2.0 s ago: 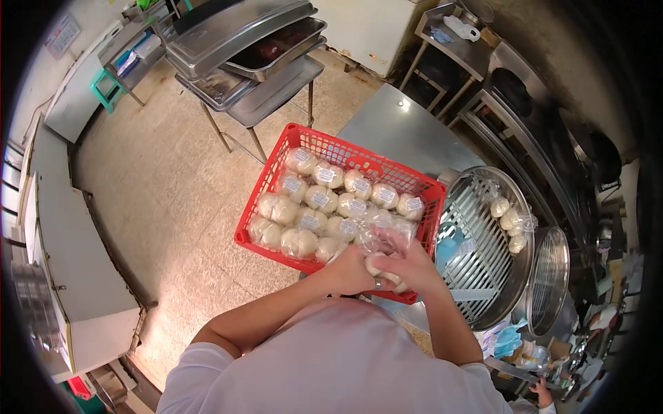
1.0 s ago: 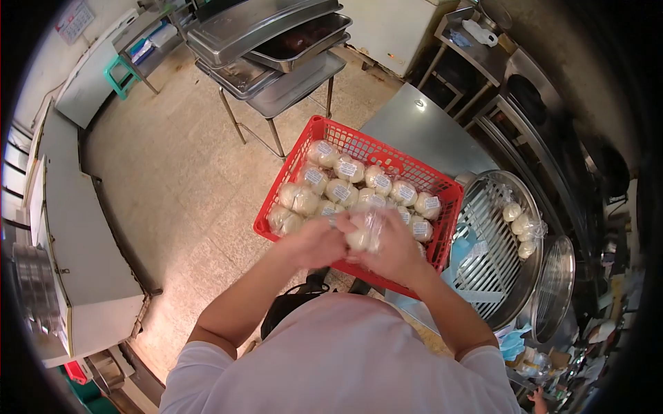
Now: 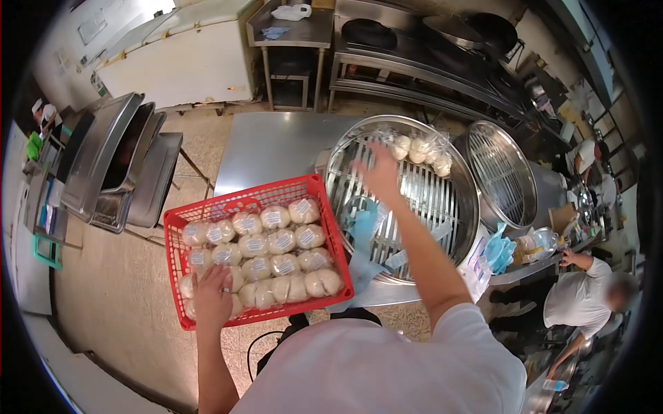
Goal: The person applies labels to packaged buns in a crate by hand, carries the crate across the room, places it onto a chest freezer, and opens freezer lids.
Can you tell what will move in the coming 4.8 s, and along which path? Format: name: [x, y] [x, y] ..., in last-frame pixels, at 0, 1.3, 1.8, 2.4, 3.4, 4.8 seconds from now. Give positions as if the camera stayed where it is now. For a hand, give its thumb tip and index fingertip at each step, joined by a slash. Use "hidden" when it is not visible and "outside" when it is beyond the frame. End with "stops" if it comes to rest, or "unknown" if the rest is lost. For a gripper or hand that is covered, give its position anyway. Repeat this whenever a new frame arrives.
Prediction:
plastic-wrapped white bun: [420, 151] [353, 236] [302, 303] [251, 270] stops
plastic-wrapped white bun: hidden [402, 211] [402, 211] [402, 211] [408, 208] [273, 273]
left hand: [229, 278]/[228, 271] [325, 283]/[295, 237] [316, 318]/[302, 288] [224, 283]/[223, 275] [264, 265]/[255, 247] [259, 284]/[254, 260]
right hand: [356, 162]/[371, 142] [366, 242]/[366, 241] [287, 302]/[276, 274] [244, 267]/[253, 252] [417, 199]/[411, 198] [272, 262]/[274, 261]

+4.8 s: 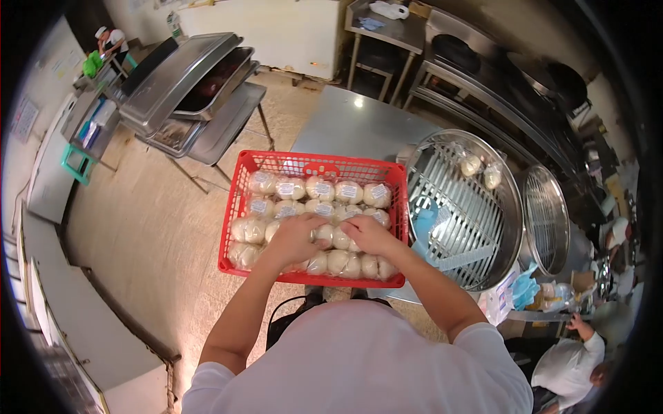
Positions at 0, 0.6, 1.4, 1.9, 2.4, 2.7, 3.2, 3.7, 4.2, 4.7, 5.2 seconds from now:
plastic-wrapped white bun: [470, 166] [473, 165] [417, 231] [388, 226] [367, 239] [374, 242] [375, 240] [387, 242] stops
plastic-wrapped white bun: [492, 177] [492, 177] [492, 177] [492, 177] [492, 177] [492, 177] [492, 177] [496, 172] [470, 173] [386, 249] [254, 202]
left hand: [325, 245]/[326, 221] [362, 234]/[358, 227] [434, 255]/[415, 207] [395, 236]/[387, 221] [356, 253]/[356, 232] [356, 252]/[358, 230] [368, 251]/[371, 226] [395, 250]/[394, 225] [426, 232]/[402, 199] [404, 267]/[385, 234] [222, 226]/[208, 213]
right hand: [342, 228]/[342, 229] [467, 169]/[477, 163] [440, 204]/[434, 205] [384, 239]/[391, 203] [376, 244]/[382, 229] [383, 252]/[374, 231] [391, 255]/[386, 232] [492, 175]/[503, 172] [492, 161]/[487, 164] [375, 238]/[366, 219] [247, 200]/[256, 187]

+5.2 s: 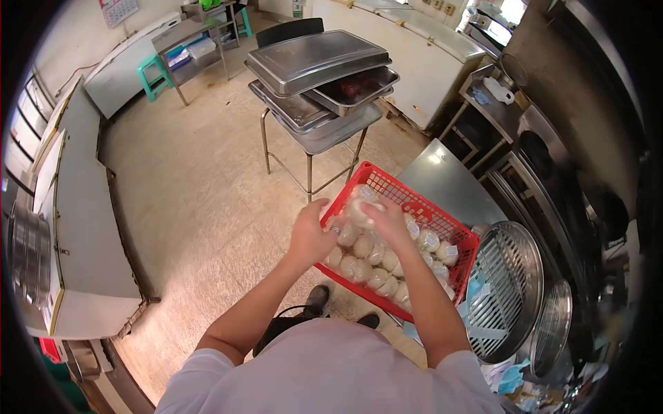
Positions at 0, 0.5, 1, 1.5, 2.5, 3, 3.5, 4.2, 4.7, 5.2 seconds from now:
blue-backed label strip: [476, 290] [476, 290] [476, 290] [476, 290] [483, 308] [473, 301] [451, 261] [430, 242] [416, 239] [405, 237]
left hand: [338, 220]/[325, 201] [333, 229]/[332, 214] [360, 244]/[357, 216] [457, 312]/[468, 293] [516, 308]/[508, 316] [471, 240]/[466, 240] [421, 302]/[421, 302] [415, 253]/[416, 260] [412, 258]/[413, 269] [397, 257]/[398, 267]
right hand: [362, 208]/[370, 200] [354, 207]/[365, 203] [488, 284]/[494, 285] [477, 324]/[473, 321] [520, 319]/[516, 320] [507, 302]/[504, 301] [493, 221]/[489, 222] [417, 269]/[427, 254] [412, 277]/[417, 268] [400, 273]/[404, 263]

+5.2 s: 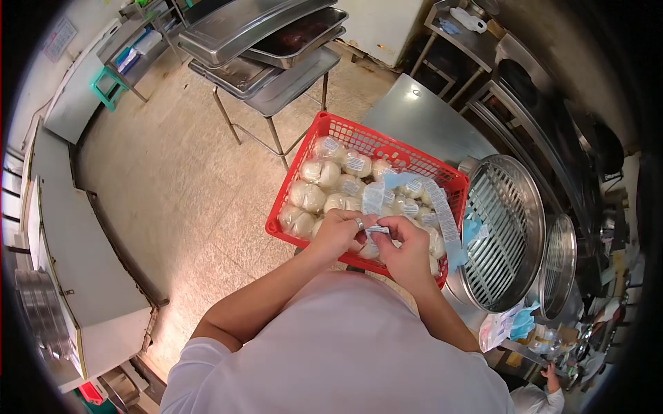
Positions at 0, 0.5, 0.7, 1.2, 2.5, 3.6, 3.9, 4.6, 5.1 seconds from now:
blue-backed label strip: [381, 187] [366, 189] [367, 190] [384, 192] [367, 211] [357, 210] [364, 203] [370, 204] [373, 163]
white printed label: hidden hidden [355, 230] [298, 194] [305, 198] stops
white printed label: hidden hidden hidden hidden [351, 187] [329, 172] stops
left hand: [370, 217]/[373, 228] [353, 211]/[358, 217] [352, 214]/[354, 224] [361, 265]/[354, 265] [359, 232]/[354, 235] [353, 238]/[346, 239] [358, 211]/[362, 222] [363, 223]/[365, 232] [359, 139]/[367, 147]
right hand: [376, 235]/[379, 224] [358, 238]/[361, 225] [362, 233]/[365, 224] [307, 199]/[315, 189] [354, 187]/[360, 184] [333, 166]/[336, 165] [366, 207]/[369, 193] [368, 241]/[373, 234] [362, 241]/[370, 241]

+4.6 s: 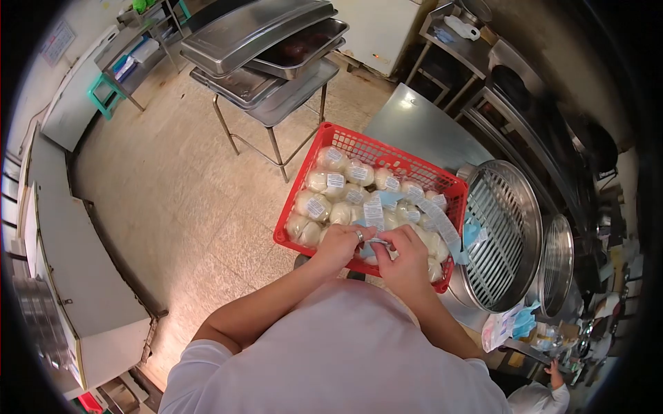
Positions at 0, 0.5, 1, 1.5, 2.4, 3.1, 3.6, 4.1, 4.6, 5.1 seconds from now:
blue-backed label strip: [376, 211] [377, 173] [378, 153] [382, 175] [361, 178] [368, 197] [364, 202] [348, 192] [373, 206] [380, 180]
white printed label: [377, 241] [374, 246] [352, 211] stops
white printed label: hidden hidden hidden hidden hidden [375, 206] [353, 221] [305, 233] hidden hidden
white printed label: hidden hidden hidden hidden hidden hidden hidden hidden [377, 195] [398, 217]
left hand: [371, 230]/[373, 239] [367, 150]/[373, 156] [369, 121]/[375, 134] [370, 168]/[377, 170] [350, 159]/[355, 163] [368, 193]/[375, 194] [353, 178]/[361, 184] [341, 164]/[347, 170] [371, 181]/[377, 188] [368, 152]/[374, 157]
right hand: [377, 247]/[383, 240] [373, 247]/[380, 246] [354, 211]/[360, 208] [389, 185]/[395, 172] [346, 240]/[356, 235] [372, 212]/[378, 199] [358, 223]/[359, 222] [313, 229]/[322, 226] [380, 204]/[381, 193] [401, 224]/[406, 220]

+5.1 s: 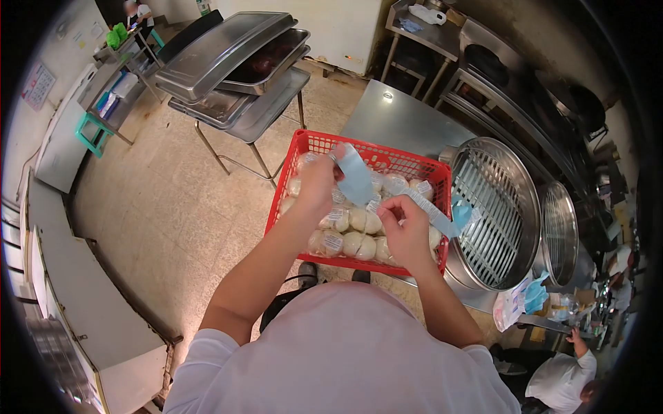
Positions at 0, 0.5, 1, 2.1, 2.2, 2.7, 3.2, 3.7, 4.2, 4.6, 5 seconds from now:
blue-backed label strip: [354, 176] [367, 187] [371, 204] [360, 177] [361, 177] [385, 207] [390, 171] [397, 177] [405, 206] [398, 213] [400, 193]
white printed label: hidden hidden [374, 196] [362, 247] stops
white printed label: hidden hidden hidden hidden hidden [390, 191] [426, 198] [406, 219] stops
white printed label: hidden hidden hidden hidden hidden hidden hidden hidden [415, 186] [411, 200] [395, 250]
left hand: [338, 151]/[346, 154] [357, 164]/[362, 168] [370, 179]/[372, 194] [346, 139]/[355, 150] [348, 139]/[358, 148] [384, 178]/[392, 180] [372, 128]/[383, 141] [392, 138]/[398, 153] [407, 174]/[413, 179] [404, 182]/[409, 185] [398, 160]/[401, 172]
right hand: [379, 214]/[383, 210] [388, 207]/[399, 200] [378, 201]/[380, 188] [372, 232]/[382, 204] [372, 230]/[379, 209] [395, 198]/[397, 184] [424, 201]/[428, 201] [414, 220]/[426, 212] [416, 193]/[421, 183] [415, 204]/[418, 200] [399, 246]/[402, 245]

